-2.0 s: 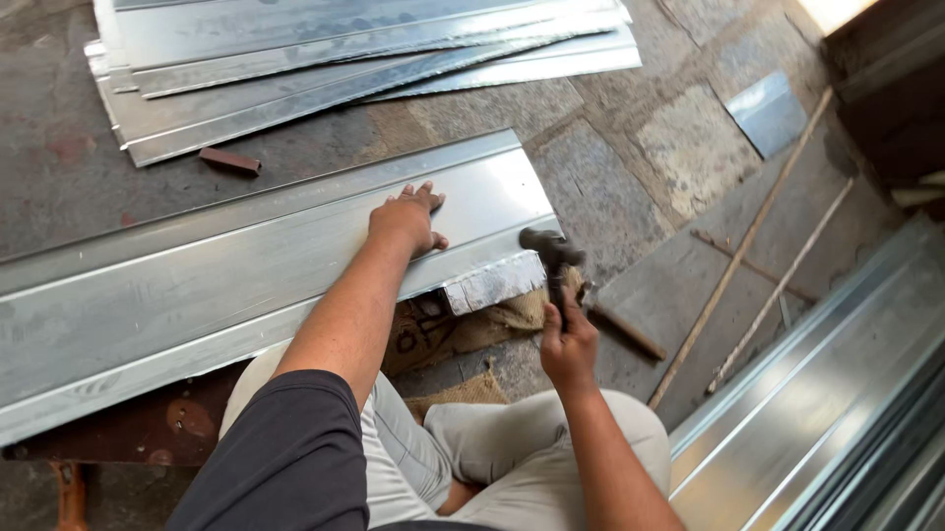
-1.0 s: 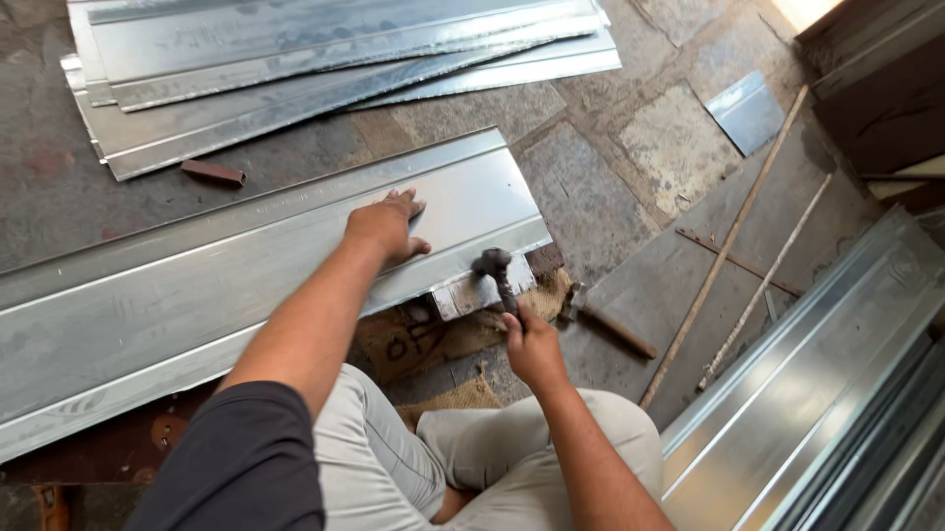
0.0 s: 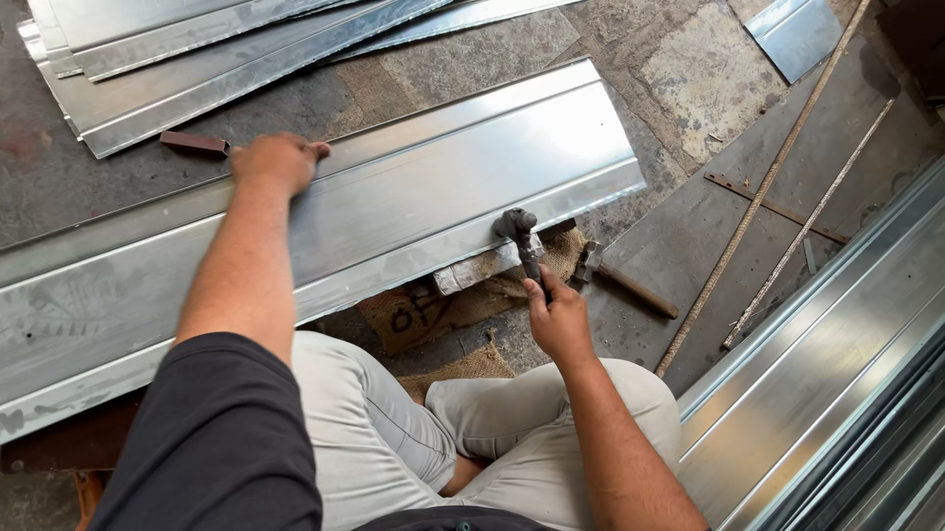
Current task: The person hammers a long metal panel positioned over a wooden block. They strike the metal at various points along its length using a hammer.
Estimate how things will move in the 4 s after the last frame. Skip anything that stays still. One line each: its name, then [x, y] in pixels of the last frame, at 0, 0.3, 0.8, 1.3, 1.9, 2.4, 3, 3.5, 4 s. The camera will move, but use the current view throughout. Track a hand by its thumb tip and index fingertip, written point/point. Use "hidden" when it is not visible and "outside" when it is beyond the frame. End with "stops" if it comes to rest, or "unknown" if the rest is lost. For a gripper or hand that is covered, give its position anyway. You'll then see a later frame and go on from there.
ball-peen hammer with dark handle: [526, 248] [515, 250] [795, 248] [636, 212] [720, 208] [612, 214] [681, 221] [646, 218] [585, 228]
long ribbed galvanized metal panel: [222, 265] [210, 270] [198, 289] [199, 286] [192, 285] [190, 290] [194, 292] stops
left hand: [324, 146]/[307, 151] [364, 194]/[350, 139] [424, 258]/[431, 184] [427, 255]/[432, 179] [425, 251]/[430, 176] [428, 256]/[432, 182] [432, 257]/[436, 183] [432, 256]/[435, 182] [439, 259]/[438, 186]
right hand: [527, 280]/[536, 264] [517, 281]/[521, 275] [718, 313]/[717, 282] [626, 265]/[613, 255] [662, 273]/[644, 271] [608, 271]/[602, 257] [642, 290]/[643, 254] [629, 281]/[616, 270] [589, 284]/[585, 267]

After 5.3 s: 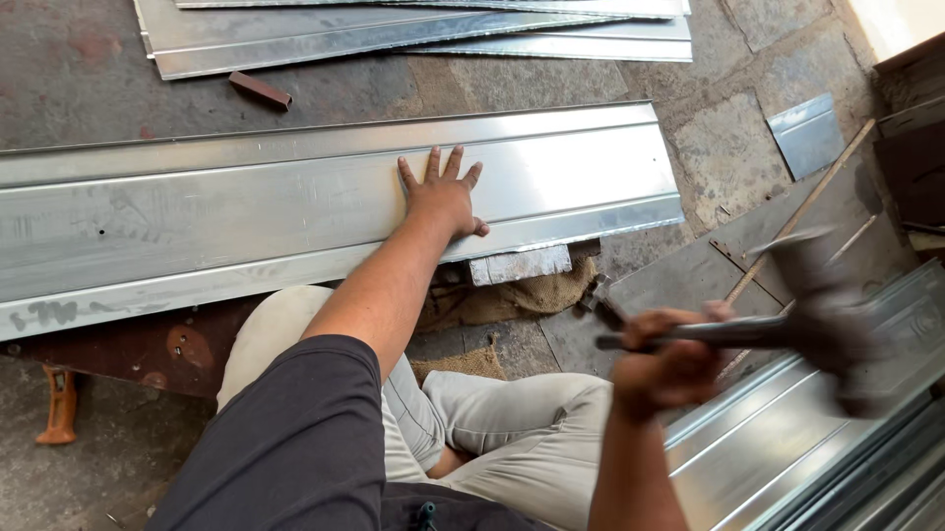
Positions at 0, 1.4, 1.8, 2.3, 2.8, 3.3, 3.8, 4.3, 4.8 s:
ball-peen hammer with dark handle: [775, 330] [662, 311] [784, 293] [708, 259] [607, 254] [557, 259] [524, 274] [596, 302] [793, 430]
long ribbed galvanized metal panel: [248, 214] [257, 192] [259, 193] [257, 199] [260, 185] [259, 196] [263, 194] [263, 189] [274, 199]
left hand: [487, 235]/[479, 161] [288, 106]/[244, 100] [293, 109]/[249, 104] [296, 111]/[250, 106] [300, 107]/[251, 107] [306, 108]/[258, 108] [315, 111]/[264, 117] [318, 113]/[270, 107] [330, 117]/[282, 113]
right hand: [675, 339]/[686, 310] [614, 331]/[620, 307] [701, 338]/[696, 319] [674, 323]/[669, 311] [595, 309]/[609, 288] [557, 307]/[562, 287] [544, 313]/[551, 297] [558, 323]/[565, 304] [688, 384]/[665, 356]

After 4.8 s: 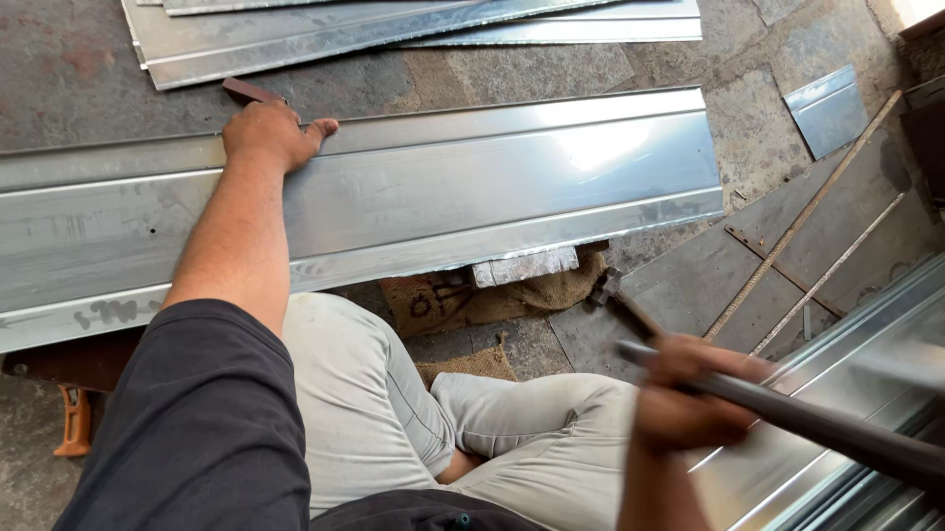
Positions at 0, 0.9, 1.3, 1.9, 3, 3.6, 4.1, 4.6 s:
ball-peen hammer with dark handle: [827, 428] [647, 244] [531, 274] [542, 275] [529, 281] [534, 276] [616, 300] [808, 417]
long ribbed galvanized metal panel: [289, 209] [300, 205] [309, 203] [315, 200] [319, 204] [329, 200] [337, 196] [347, 199]
left hand: [337, 125]/[291, 125] [351, 119]/[303, 118] [359, 120]/[310, 120] [367, 115]/[313, 119] [383, 120]/[328, 125] [391, 114]/[338, 112] [405, 112]/[350, 113] [414, 112]/[362, 115]
right hand: [712, 382]/[687, 352] [643, 311]/[634, 304] [561, 316]/[560, 297] [554, 320]/[560, 304] [567, 324]/[571, 301] [555, 319]/[567, 296] [588, 336]/[588, 324] [640, 350]/[652, 326]

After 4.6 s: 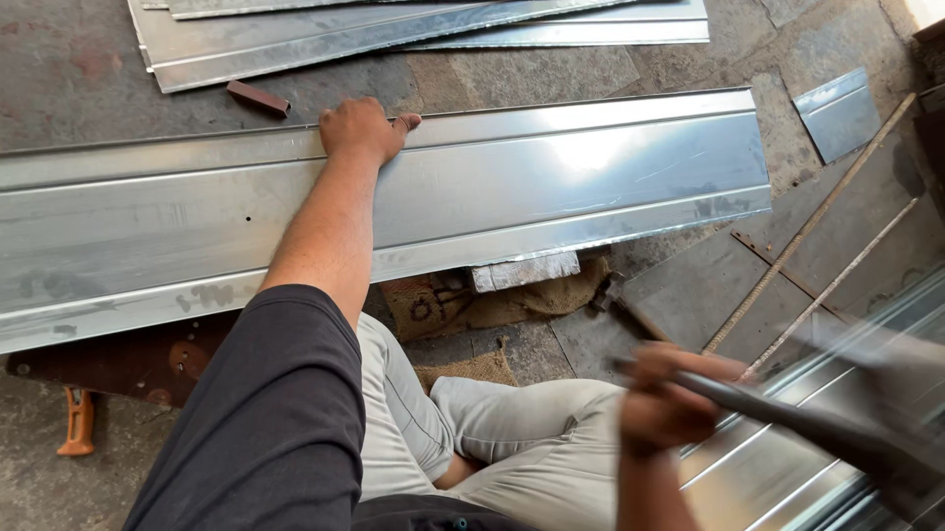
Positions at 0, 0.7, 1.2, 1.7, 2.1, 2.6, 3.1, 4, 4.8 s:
ball-peen hammer with dark handle: [812, 428] [531, 288] [612, 315] [760, 425] [792, 293] [526, 289] [537, 283] [888, 486] [560, 288]
long ribbed galvanized metal panel: [354, 204] [356, 203] [358, 202] [365, 204] [368, 196] [358, 211] [363, 211] [423, 188] [428, 192]
left hand: [423, 120]/[371, 121] [428, 122]/[378, 123] [431, 121]/[382, 125] [438, 122]/[389, 125] [442, 122]/[396, 123] [430, 125]/[384, 118] [312, 140]/[259, 139] [373, 114]/[321, 138] [380, 111]/[328, 133]
right hand: [646, 358]/[658, 335] [546, 336]/[546, 325] [557, 342]/[563, 321] [609, 360]/[616, 335] [688, 370]/[697, 341] [533, 337]/[543, 321] [541, 330]/[548, 319] outside/[876, 458] [588, 337]/[578, 342]

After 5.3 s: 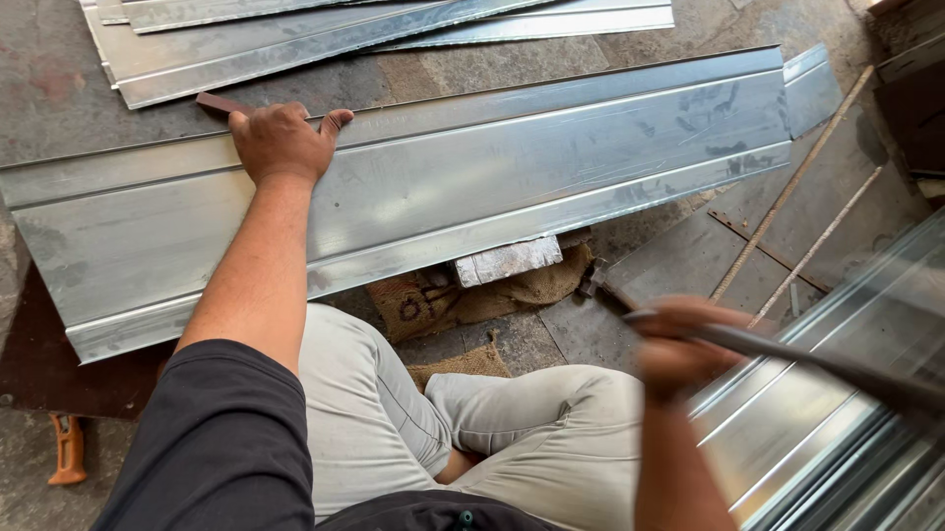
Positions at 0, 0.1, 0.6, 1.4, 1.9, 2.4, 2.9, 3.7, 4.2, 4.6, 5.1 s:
ball-peen hammer with dark handle: [812, 364] [581, 279] [697, 308] [597, 252] [520, 274] [594, 305] [791, 416] [556, 264] [658, 314] [820, 331] [733, 297]
right hand: [681, 332]/[663, 323] [588, 314]/[584, 319] [616, 330]/[612, 317] [599, 308]/[584, 317] [553, 324]/[548, 331] [574, 341]/[560, 340] [676, 387]/[636, 349] [583, 313]/[577, 321] [601, 338]/[589, 333] [687, 354]/[659, 337] [628, 333]/[608, 329]

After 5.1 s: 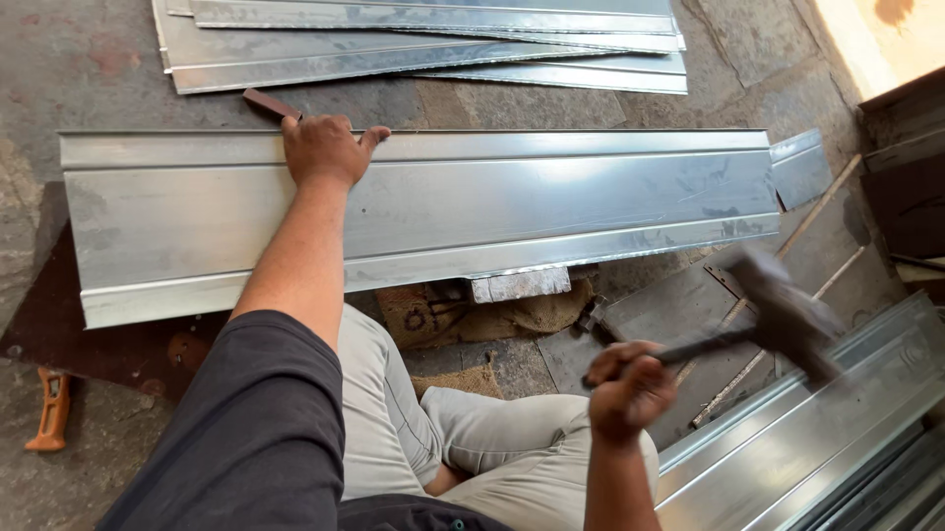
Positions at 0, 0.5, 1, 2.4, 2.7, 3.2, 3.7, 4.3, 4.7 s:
ball-peen hammer with dark handle: [738, 336] [633, 312] [635, 296] [684, 263] [615, 304] [732, 356] [801, 351] [753, 350] [661, 273]
right hand: [637, 360]/[616, 355] [588, 353]/[581, 352] [618, 315]/[617, 318] [641, 308]/[628, 318] [579, 322]/[575, 328] [644, 339]/[632, 338] [694, 356]/[671, 343] [651, 351]/[635, 343] [617, 317]/[604, 332]

